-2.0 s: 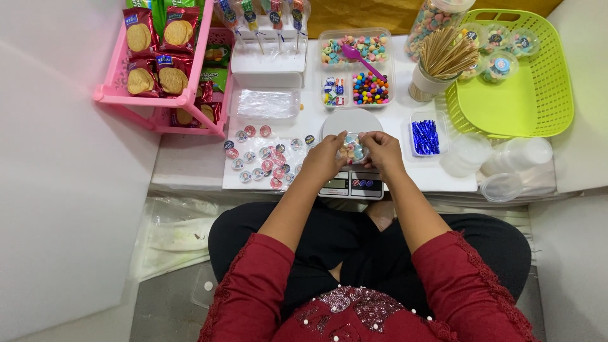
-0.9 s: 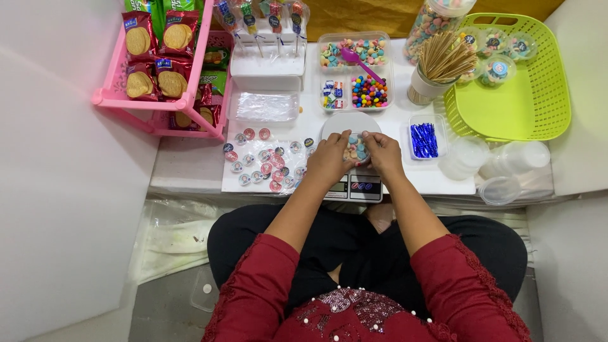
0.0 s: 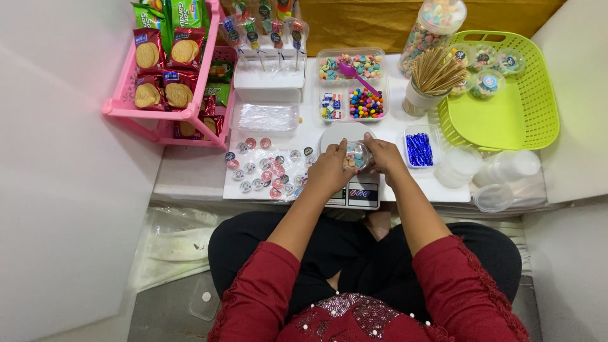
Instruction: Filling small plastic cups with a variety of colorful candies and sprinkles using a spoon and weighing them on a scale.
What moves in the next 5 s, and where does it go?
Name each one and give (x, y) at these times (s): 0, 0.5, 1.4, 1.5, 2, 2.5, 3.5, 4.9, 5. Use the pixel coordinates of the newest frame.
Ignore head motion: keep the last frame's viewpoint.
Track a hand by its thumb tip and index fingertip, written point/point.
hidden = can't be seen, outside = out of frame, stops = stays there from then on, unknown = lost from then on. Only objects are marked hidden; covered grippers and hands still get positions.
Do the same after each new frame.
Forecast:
round blue sticker: hidden hidden (300, 198) (300, 198) hidden hidden (330, 185) (354, 158) (353, 157)
left hand: (354, 170)/(343, 142) (320, 156)/(310, 140) (292, 183)/(295, 168) (293, 184)/(294, 168) (294, 185)/(294, 168) (293, 185)/(295, 170) (326, 181)/(325, 168) (345, 164)/(342, 142) (345, 164)/(341, 142)
right hand: (366, 136)/(365, 145) (385, 157)/(381, 152) (323, 192)/(319, 187) (312, 200)/(309, 195) (301, 199)/(300, 193) (304, 196)/(302, 194) (338, 185)/(336, 180) (362, 154)/(364, 158) (362, 155)/(364, 158)

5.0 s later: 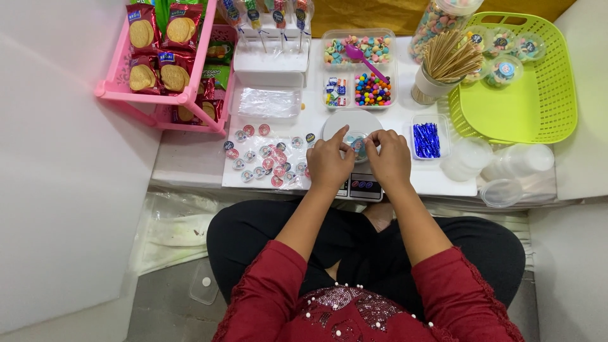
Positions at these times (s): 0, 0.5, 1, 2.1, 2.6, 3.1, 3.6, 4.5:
small clear lidded cup of pastel candies: (356, 146) (356, 145) (357, 146) (358, 148) (357, 147) (357, 148) (358, 148) (370, 142)
round blue sticker: (358, 144) (356, 143) (358, 145) (358, 145) (358, 145) (357, 146) (358, 146) (371, 140)
left hand: (349, 152)/(346, 128) (349, 153)/(350, 133) (352, 155)/(353, 138) (359, 167)/(351, 124) (357, 167)/(354, 140) (358, 168)/(353, 143) (358, 167)/(352, 148) (322, 129)/(320, 119)
right hand: (368, 142)/(369, 145) (365, 142)/(368, 143) (373, 137)/(367, 133) (380, 150)/(364, 147) (373, 155)/(358, 152) (381, 151)/(363, 150) (383, 152)/(365, 145) (386, 144)/(383, 139)

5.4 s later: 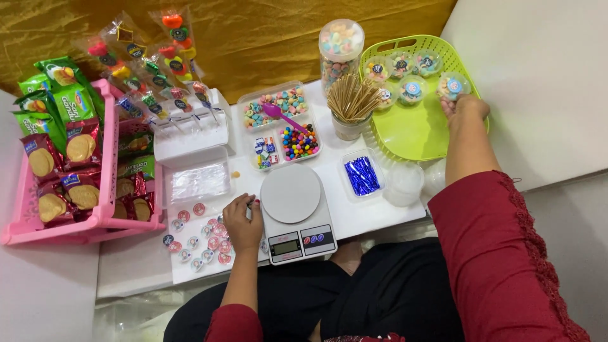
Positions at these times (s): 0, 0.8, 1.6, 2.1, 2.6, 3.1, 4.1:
clear sheet of round stickers: (226, 236) (226, 236) (254, 245) (259, 241) (244, 225) (209, 238) (194, 254)
left hand: (258, 201)/(255, 197) (259, 202)/(252, 192) (231, 233)/(226, 201) (191, 229)/(209, 205) (227, 209)/(230, 209) (185, 231)/(163, 236) (265, 219)/(254, 202)
right hand: (466, 95)/(461, 97) (482, 75)/(485, 75) (272, 270)/(264, 255) (277, 243)/(266, 234) (262, 240)/(252, 228) (285, 248)/(277, 234) (305, 239)/(298, 230)

